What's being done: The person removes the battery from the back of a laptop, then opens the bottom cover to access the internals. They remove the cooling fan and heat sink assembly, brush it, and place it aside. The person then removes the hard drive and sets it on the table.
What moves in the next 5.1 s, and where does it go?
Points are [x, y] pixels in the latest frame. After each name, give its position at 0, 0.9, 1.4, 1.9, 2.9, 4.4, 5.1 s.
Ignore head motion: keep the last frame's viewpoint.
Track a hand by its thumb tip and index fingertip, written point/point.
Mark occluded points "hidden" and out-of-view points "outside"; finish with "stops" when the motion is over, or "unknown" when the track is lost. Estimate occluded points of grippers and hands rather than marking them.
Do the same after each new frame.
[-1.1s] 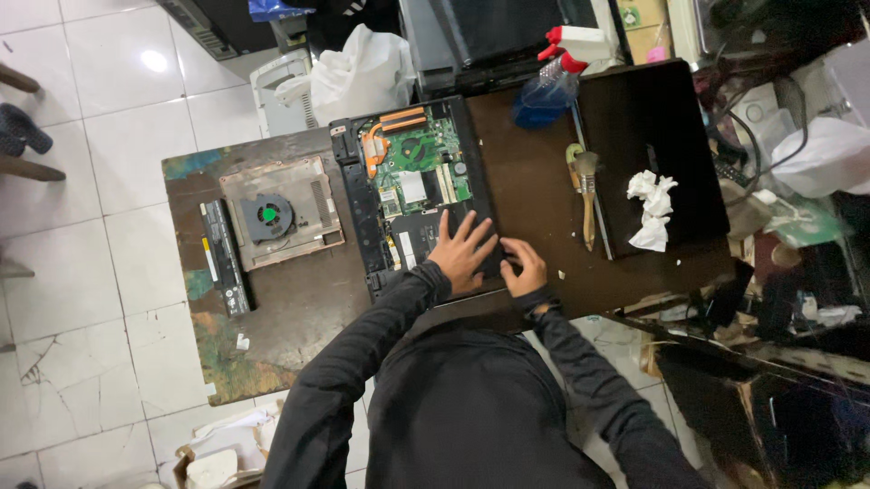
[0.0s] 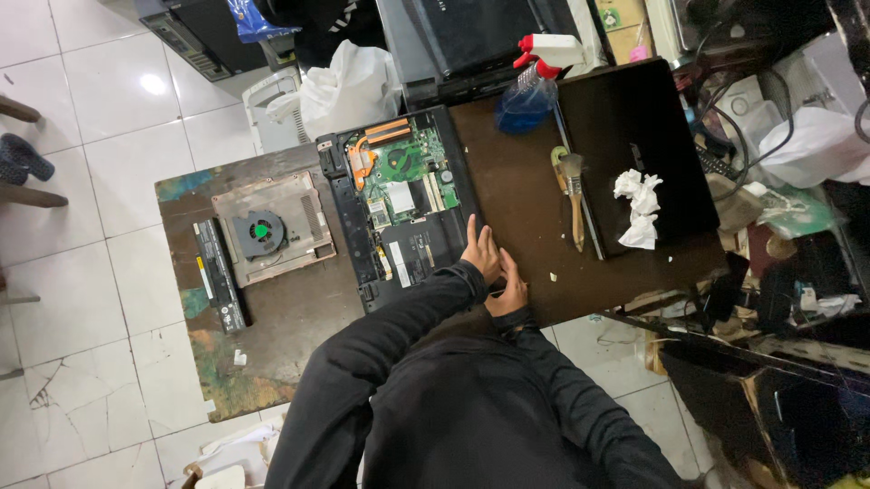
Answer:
small black hard drive cover: [462, 251] [456, 244] [469, 253] [470, 246] [445, 273] [437, 285] [289, 318]
left hand: [502, 265]/[498, 245] [505, 271]/[500, 249] [491, 250]/[503, 238] [436, 276]/[454, 245] [400, 262]/[438, 248] [384, 282]/[424, 262] [281, 336]/[287, 340]
right hand: [475, 291]/[502, 251] [475, 294]/[498, 252] [476, 286]/[504, 254] [485, 284]/[486, 261] [485, 278]/[483, 285] [484, 281]/[485, 292] [459, 281]/[453, 278]

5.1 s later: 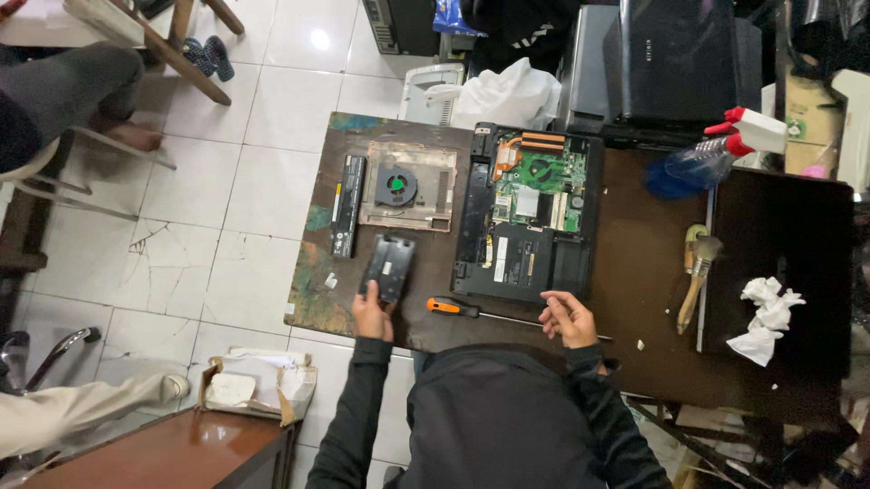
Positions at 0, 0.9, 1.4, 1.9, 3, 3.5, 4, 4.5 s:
small black hard drive cover: [387, 268] [375, 259] [378, 252] stops
left hand: [374, 280]/[376, 286] [359, 279]/[353, 284] [383, 285]/[360, 287] [480, 302]/[456, 261] [473, 302]/[448, 270] [478, 304]/[448, 269] [490, 311]/[452, 259] [490, 310]/[452, 258]
right hand: [552, 305]/[545, 300] [564, 306]/[558, 303] [571, 301]/[568, 295] [578, 288]/[594, 273] [576, 284]/[590, 288] [575, 298]/[586, 301] stops

